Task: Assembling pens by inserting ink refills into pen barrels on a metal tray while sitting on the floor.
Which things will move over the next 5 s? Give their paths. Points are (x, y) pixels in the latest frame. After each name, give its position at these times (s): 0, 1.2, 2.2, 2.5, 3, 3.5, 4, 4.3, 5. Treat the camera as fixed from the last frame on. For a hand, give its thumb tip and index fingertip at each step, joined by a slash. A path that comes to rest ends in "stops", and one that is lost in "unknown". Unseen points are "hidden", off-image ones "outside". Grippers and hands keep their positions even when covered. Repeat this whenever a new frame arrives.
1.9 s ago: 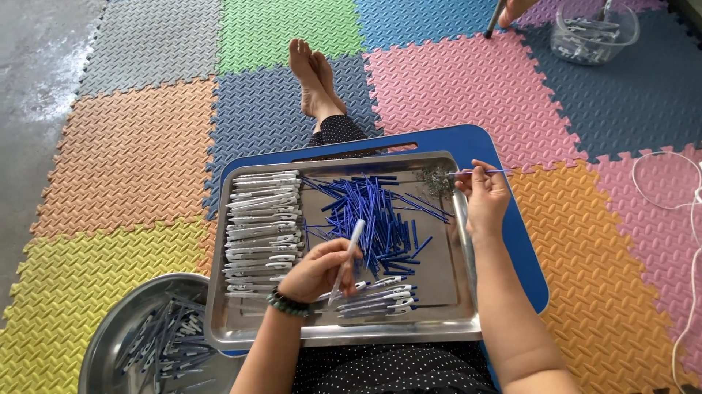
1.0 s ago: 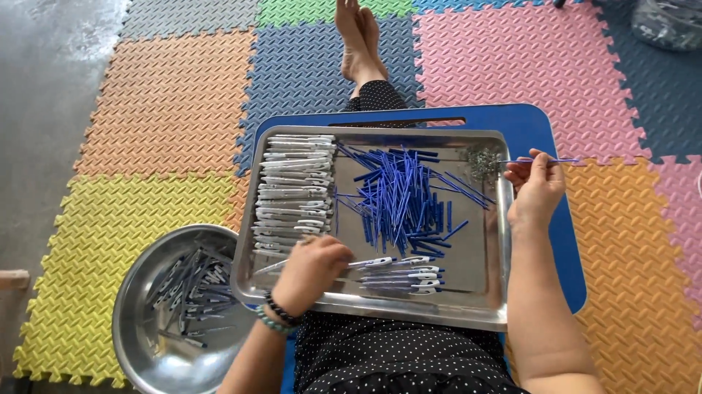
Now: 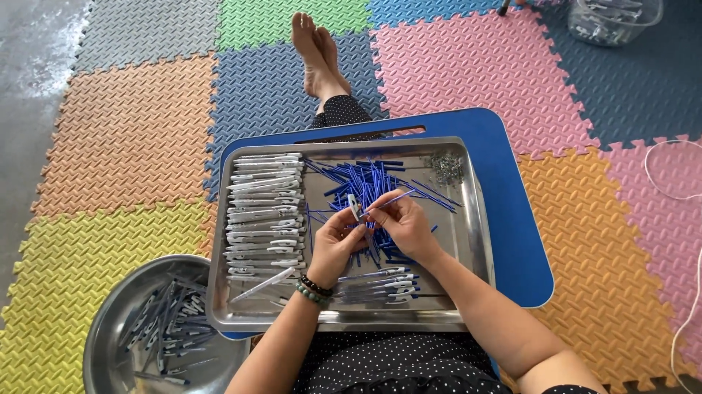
clear pen barrel with white clip: (360, 219) (359, 219) (358, 223) (371, 235) (373, 244) (373, 258) (372, 259) (370, 257) (340, 260)
short dark blue pen plunger: hidden hidden hidden hidden (381, 210) (407, 198) hidden hidden hidden
left hand: (361, 227)/(357, 207) (366, 229)/(358, 211) (358, 226)/(354, 208) (371, 241)/(370, 222) (371, 249)/(375, 230) (373, 256)/(379, 232) (373, 255)/(376, 222) (369, 249)/(372, 225) (347, 239)/(348, 236)
right hand: (371, 211)/(374, 207) (363, 220)/(369, 215) (377, 214)/(387, 178) (380, 198)/(376, 208) (386, 199)/(379, 208) (421, 178)/(409, 182) (392, 198)/(387, 205) (383, 209)/(375, 217) (410, 185)/(400, 194)

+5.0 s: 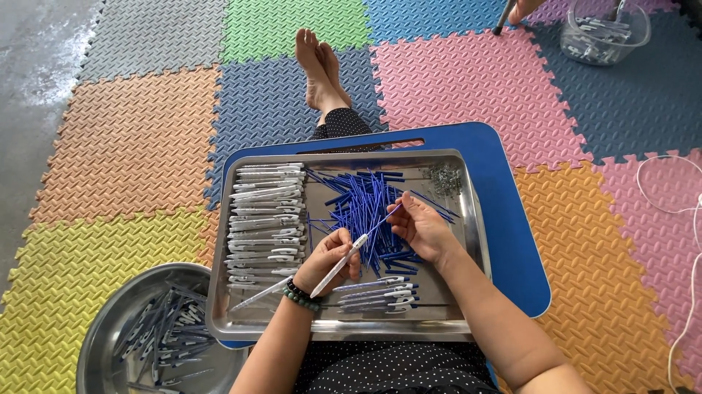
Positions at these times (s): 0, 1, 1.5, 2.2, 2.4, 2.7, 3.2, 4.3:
clear pen barrel with white clip: (339, 266) (337, 242) (335, 250) (266, 260) (276, 264) (272, 281) (275, 287) hidden
clear pen barrel with white clip: (370, 285) (370, 285) (370, 285) (370, 285) (370, 285) (370, 285) (370, 285) (387, 279)
blue ink refill: (384, 220) (372, 234) (475, 166) (509, 162) (501, 164) (502, 163) (499, 164) (457, 189)
left hand: (346, 245)/(347, 243) (342, 229)/(343, 235) (343, 231)/(344, 235) (273, 265)/(275, 253) (281, 280)/(284, 264) (277, 299)/(285, 285) (286, 305)/(280, 286) (385, 290)/(384, 279)
right hand: (409, 192)/(398, 202) (373, 231)/(367, 230) (463, 170)/(461, 163) (492, 160)/(488, 162) (484, 162)/(480, 164) (484, 162)/(480, 164) (481, 163)/(476, 165) (427, 183)/(431, 182)

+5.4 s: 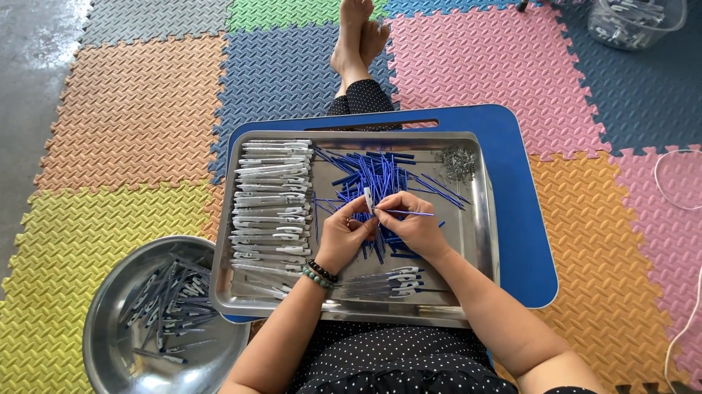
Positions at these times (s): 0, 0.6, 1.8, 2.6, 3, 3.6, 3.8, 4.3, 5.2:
clear pen barrel with white clip: (372, 217) (373, 217) (388, 238) (380, 246) (378, 251) (356, 236) (353, 232) (349, 231) (267, 250)
blue ink refill: hidden hidden hidden hidden (401, 193) (395, 200) (395, 202) (478, 153) (504, 159)
left hand: (375, 220)/(365, 193) (378, 222)/(365, 196) (388, 249)/(392, 227) (382, 241)/(384, 202) (382, 242)/(388, 218) (361, 217)/(369, 216) (358, 213)/(365, 217) (356, 213)/(360, 215) (252, 240)/(244, 234)
right hand: (375, 214)/(380, 209) (372, 215)/(379, 211) (398, 189)/(394, 201) (394, 197)/(392, 204) (418, 173)/(400, 185) (400, 191)/(393, 198) (400, 192)/(395, 199) (487, 149)/(479, 149) (507, 155)/(504, 157)

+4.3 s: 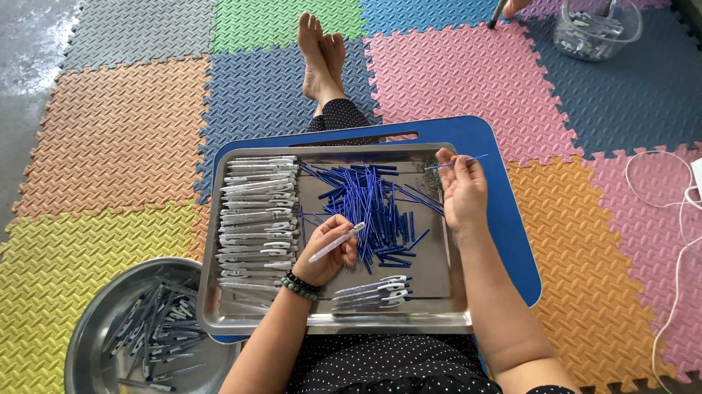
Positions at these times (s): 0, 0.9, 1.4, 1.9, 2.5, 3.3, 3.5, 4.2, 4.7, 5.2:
clear pen barrel with white clip: (337, 242) (256, 264) (249, 271) stops
clear pen barrel with white clip: (371, 287) (371, 287) (382, 284) (390, 249) (348, 223) (353, 232) (354, 231) (352, 229) (361, 241) (366, 252)
blue ink refill: (457, 162) (482, 167) (459, 174) (433, 184) (401, 202) (386, 225) (386, 224) (393, 220) hidden hidden
short dark blue pen plunger: hidden hidden hidden hidden hidden hidden hidden hidden (368, 207) (383, 211)
left hand: (343, 224)/(347, 225) (241, 255)/(232, 250) (378, 290)/(379, 281) (381, 268)/(390, 247) (348, 225)/(347, 206) (352, 229)/(354, 212) (352, 231)/(354, 213) (351, 226)/(352, 209) (361, 242)/(364, 224) (366, 253)/(372, 237)
right hand: (465, 157)/(458, 157) (484, 163)/(481, 165) (465, 171)/(451, 172) (417, 186)/(426, 179) (377, 209)/(381, 206) (357, 225)/(361, 221) (357, 225)/(361, 221) (365, 218)/(366, 210) (374, 205)/(369, 210) (394, 193)/(383, 199)

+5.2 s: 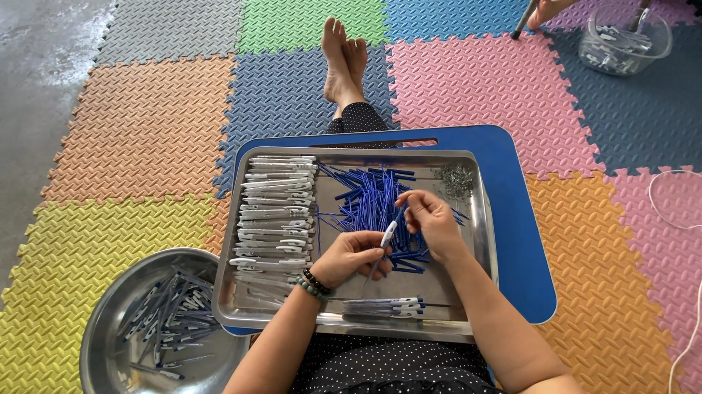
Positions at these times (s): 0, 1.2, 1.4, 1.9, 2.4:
clear pen barrel with white clip: (381, 252) (373, 258) (364, 252) (356, 243) (348, 234)
blue ink refill: hidden (411, 204) (399, 211) (392, 224) (426, 210)
left hand: (381, 252)/(388, 237) (377, 249)/(384, 229) (369, 238)/(375, 229) (357, 231)/(365, 232) (350, 224)/(358, 226)
right hand: (412, 195)/(400, 200) (420, 190)/(411, 197) (406, 198)/(400, 204) (400, 207)/(396, 214) (431, 185)/(425, 185)

